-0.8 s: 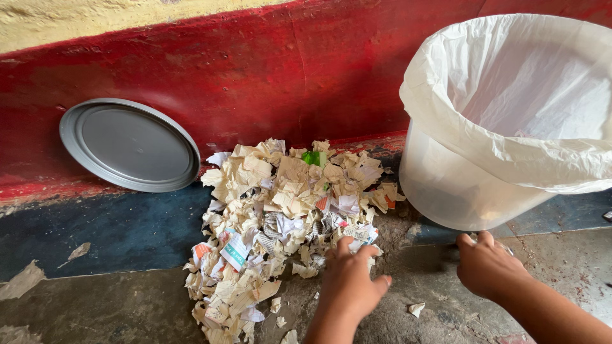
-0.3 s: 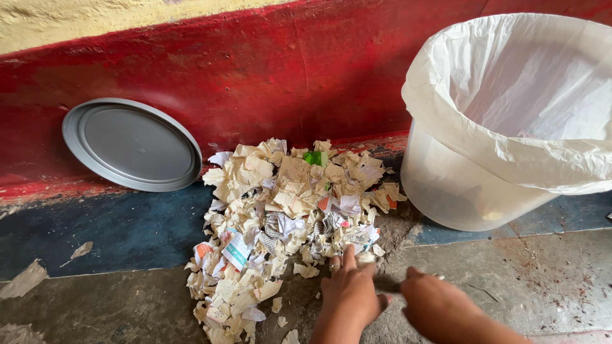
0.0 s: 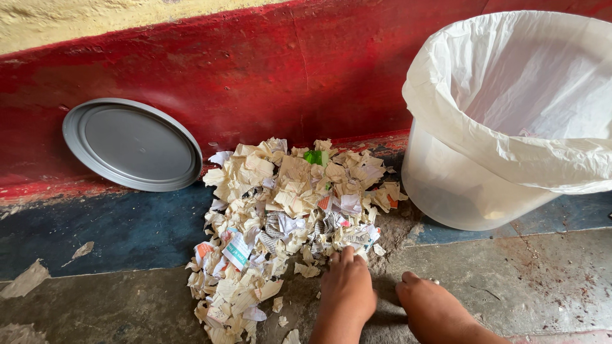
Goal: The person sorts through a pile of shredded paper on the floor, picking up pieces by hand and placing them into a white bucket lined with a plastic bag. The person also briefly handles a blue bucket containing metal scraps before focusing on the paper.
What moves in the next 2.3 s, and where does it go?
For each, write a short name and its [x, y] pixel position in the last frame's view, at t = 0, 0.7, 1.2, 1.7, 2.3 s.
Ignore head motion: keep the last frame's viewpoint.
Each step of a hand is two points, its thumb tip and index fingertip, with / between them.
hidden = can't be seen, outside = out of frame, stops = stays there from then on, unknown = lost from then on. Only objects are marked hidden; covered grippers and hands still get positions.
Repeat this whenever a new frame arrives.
small bunch of torn paper scraps: [434, 282] [392, 256] [383, 260] [402, 247] [498, 148]
left hand: [364, 289]/[355, 263] [386, 262]/[385, 258] [378, 254]/[357, 235] [383, 249]/[372, 226] [365, 241]/[356, 237]
right hand: [416, 311]/[407, 300] [393, 256]/[392, 241] [385, 271]/[368, 240] [388, 254]/[388, 240] [494, 156]/[501, 158]

